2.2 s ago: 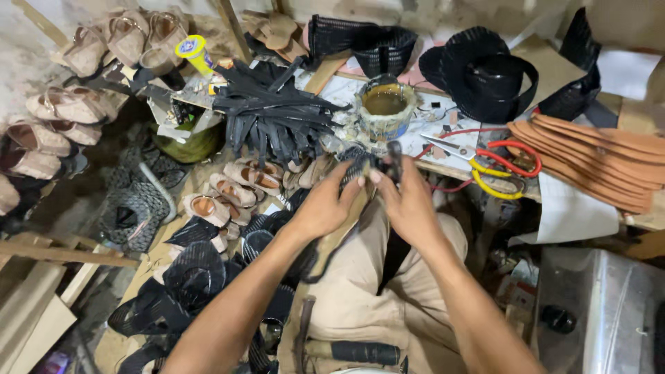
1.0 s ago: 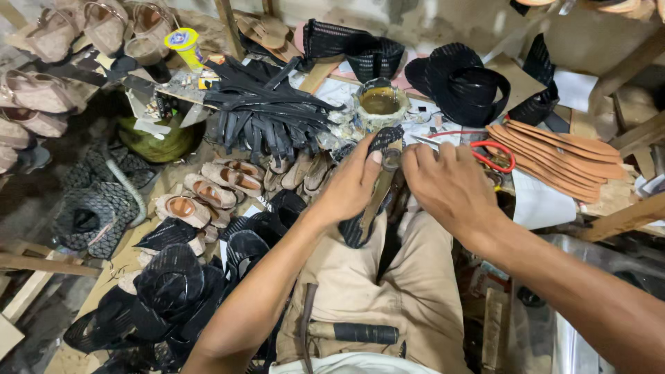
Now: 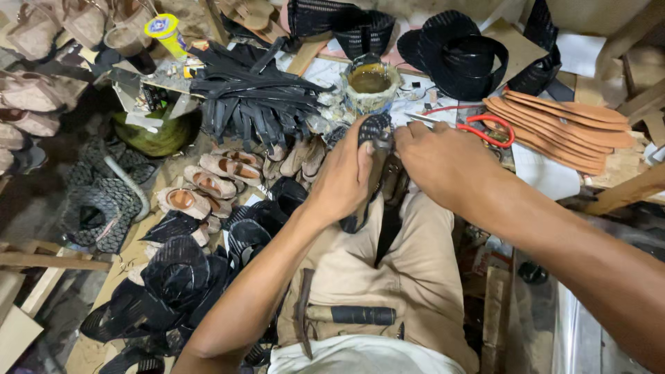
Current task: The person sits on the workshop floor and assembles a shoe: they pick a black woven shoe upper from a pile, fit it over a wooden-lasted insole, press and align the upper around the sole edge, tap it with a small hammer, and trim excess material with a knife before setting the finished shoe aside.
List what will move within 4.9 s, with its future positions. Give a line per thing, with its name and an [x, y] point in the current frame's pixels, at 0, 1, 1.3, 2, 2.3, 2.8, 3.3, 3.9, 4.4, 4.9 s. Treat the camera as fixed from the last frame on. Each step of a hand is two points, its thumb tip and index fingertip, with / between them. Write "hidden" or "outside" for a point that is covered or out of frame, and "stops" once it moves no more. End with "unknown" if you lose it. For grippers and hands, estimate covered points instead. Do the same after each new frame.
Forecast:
black woven shoe on a wooden last: [368, 175] [362, 176] [385, 181] [318, 158] [328, 167] [354, 168] [349, 160] [376, 173] [378, 174] [350, 176]
metal lasting pincers: [389, 146] [394, 160] [433, 170] [362, 149] [333, 110] [360, 114] [390, 123] [411, 191] [414, 175] [378, 155]
left hand: [366, 147]/[364, 117] [359, 135]/[367, 117] [392, 158]/[395, 132] [284, 106]/[306, 109] [302, 110]/[323, 109] [342, 120]/[350, 110] [340, 114]/[347, 100] [373, 141]/[382, 123] [376, 148]/[385, 127] [352, 137]/[366, 123]
right hand: [424, 163]/[415, 141] [388, 174]/[391, 181] [407, 161]/[408, 180] [357, 163]/[363, 151] [338, 130]/[334, 102] [373, 130]/[364, 107] [380, 140]/[392, 130] [402, 185]/[396, 200] [398, 166]/[406, 183] [365, 165]/[371, 174]

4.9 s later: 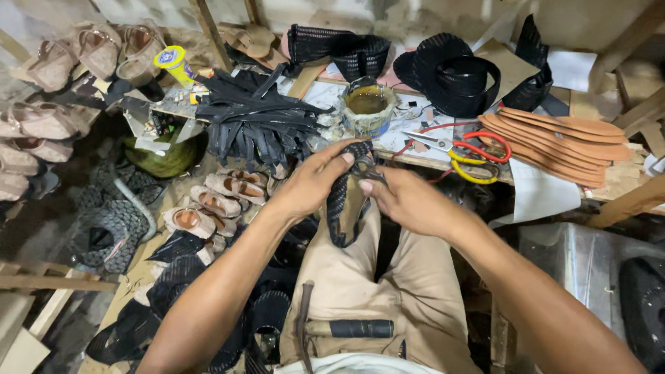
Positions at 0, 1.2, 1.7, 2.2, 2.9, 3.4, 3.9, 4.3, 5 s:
black woven shoe on a wooden last: [349, 195] [340, 193] [347, 197] [361, 197] [350, 197] [352, 196] [344, 191] [339, 189] [385, 250]
metal lasting pincers: [374, 176] [419, 329] stops
hammer with black-wrapped handle: [346, 328] [337, 331] [412, 236] [411, 209] [398, 228] [386, 230] [397, 211] [359, 269] [371, 316]
left hand: [350, 158]/[363, 143] [323, 154]/[333, 141] [321, 169]/[345, 146] [347, 174]/[349, 152] [320, 156]/[344, 145] [327, 161]/[345, 142] [324, 154]/[324, 130] [313, 158]/[320, 141] [427, 278]/[429, 244]
right hand: [363, 185]/[370, 193] [340, 346]/[348, 324] [408, 258]/[414, 225] [405, 224]/[417, 190] [390, 232]/[394, 203] [377, 231]/[382, 216] [396, 226]/[402, 193] [370, 284]/[370, 263] [447, 264]/[441, 262]

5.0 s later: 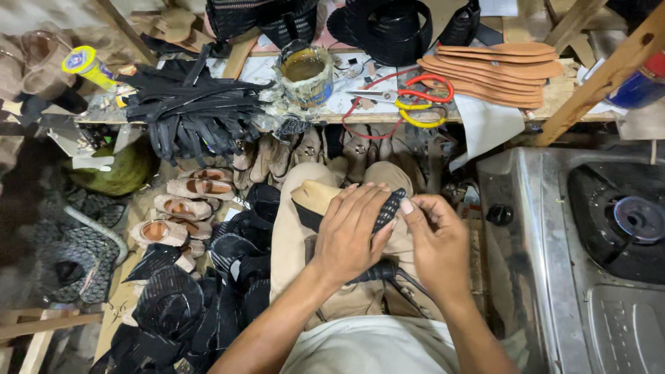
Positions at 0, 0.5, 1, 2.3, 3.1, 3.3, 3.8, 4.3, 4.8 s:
black woven shoe on a wooden last: [345, 208] [338, 211] [354, 191] outside [307, 166] [293, 155] [313, 191] [295, 198] [285, 191]
metal lasting pincers: [407, 285] hidden hidden hidden [394, 280] [398, 283] [377, 187] [338, 200] [309, 185]
left hand: [389, 224]/[384, 191] [267, 137]/[291, 120] [300, 129]/[338, 125] [382, 159]/[394, 158] [258, 116]/[294, 112] [256, 108]/[281, 110] [330, 191]/[316, 159] [314, 210]/[297, 175] [293, 195]/[287, 158]
right hand: [407, 208]/[402, 207] [391, 229]/[373, 209] [379, 245]/[396, 214] outside [398, 261]/[406, 257] [402, 277]/[409, 269] [365, 195]/[364, 178] [335, 208]/[343, 199] [340, 197]/[340, 184]

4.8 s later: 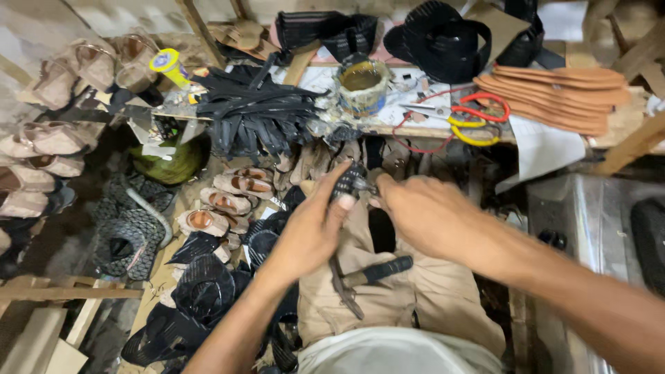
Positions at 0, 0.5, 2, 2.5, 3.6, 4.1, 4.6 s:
black woven shoe on a wooden last: [343, 192] [336, 180] [351, 184] [346, 187] [333, 193] [345, 206] [325, 204]
metal lasting pincers: [369, 188] [359, 175] [368, 182] [358, 182] [354, 202] [367, 204] [336, 239]
left hand: [351, 196]/[346, 162] [339, 175]/[337, 153] [353, 173]/[359, 156] [349, 169]/[361, 161] [342, 186]/[349, 175] [348, 199]/[355, 186] [315, 230]/[312, 211]
right hand: [393, 204]/[393, 192] [381, 190]/[372, 174] [392, 201]/[390, 191] [373, 208]/[374, 198] [354, 225]/[354, 223] [360, 221]/[367, 226] [343, 259]/[342, 254]

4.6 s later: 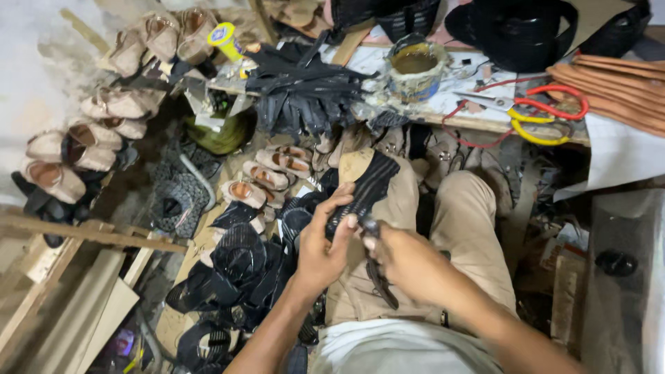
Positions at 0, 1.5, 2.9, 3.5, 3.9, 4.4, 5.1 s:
black woven shoe on a wooden last: [362, 191] [385, 173] [389, 176] [387, 180] [389, 171] [375, 152] [362, 158]
metal lasting pincers: [369, 229] [374, 220] [374, 213] [377, 218] [449, 139] [489, 82] [489, 82]
hammer with black-wrapped handle: [384, 284] [384, 284] [384, 284] [384, 284] [384, 284] [384, 284] [476, 175]
left hand: [349, 217]/[348, 197] [359, 211]/[358, 189] [358, 197]/[359, 181] [359, 195]/[361, 179] [372, 195]/[366, 173] [346, 97]/[353, 92] [344, 116]/[343, 117]
right hand: [374, 249]/[373, 244] [393, 230]/[392, 223] [370, 222]/[376, 234] [368, 222]/[370, 240] [449, 152]/[465, 141] [430, 226]/[426, 217] [476, 169]/[441, 171]

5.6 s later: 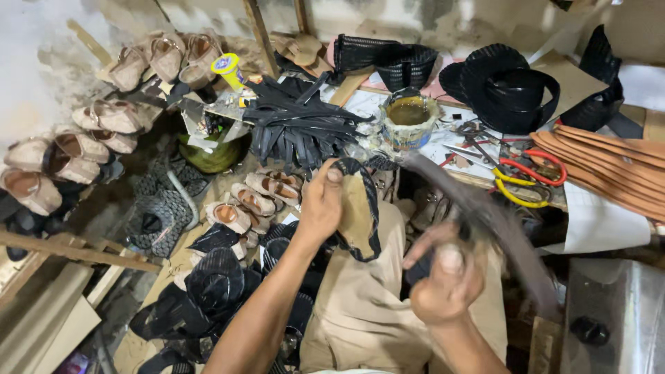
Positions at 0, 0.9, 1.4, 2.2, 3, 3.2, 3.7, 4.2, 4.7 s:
black woven shoe on a wooden last: [355, 210] [388, 213] [373, 216] [376, 231] [391, 234] [382, 226] [348, 215] [351, 206] [373, 242]
hammer with black-wrapped handle: [457, 239] [435, 231] [499, 260] [442, 243] [488, 211] [472, 202] [417, 239] [397, 231] [364, 351]
left hand: [336, 170]/[350, 164] [346, 147]/[401, 162] [354, 164]/[360, 169] [346, 179]/[359, 186] [384, 177]/[394, 192] [371, 169]/[382, 184] [325, 150]/[331, 168] [338, 145]/[357, 154] [305, 172]/[342, 167]
right hand: [426, 245]/[413, 244] [421, 227]/[421, 205] [493, 258]/[474, 241] [432, 250]/[421, 250] [491, 208]/[477, 240] [478, 205]/[464, 236] [431, 231]/[406, 246] [389, 256]/[395, 244] [417, 280]/[411, 258]

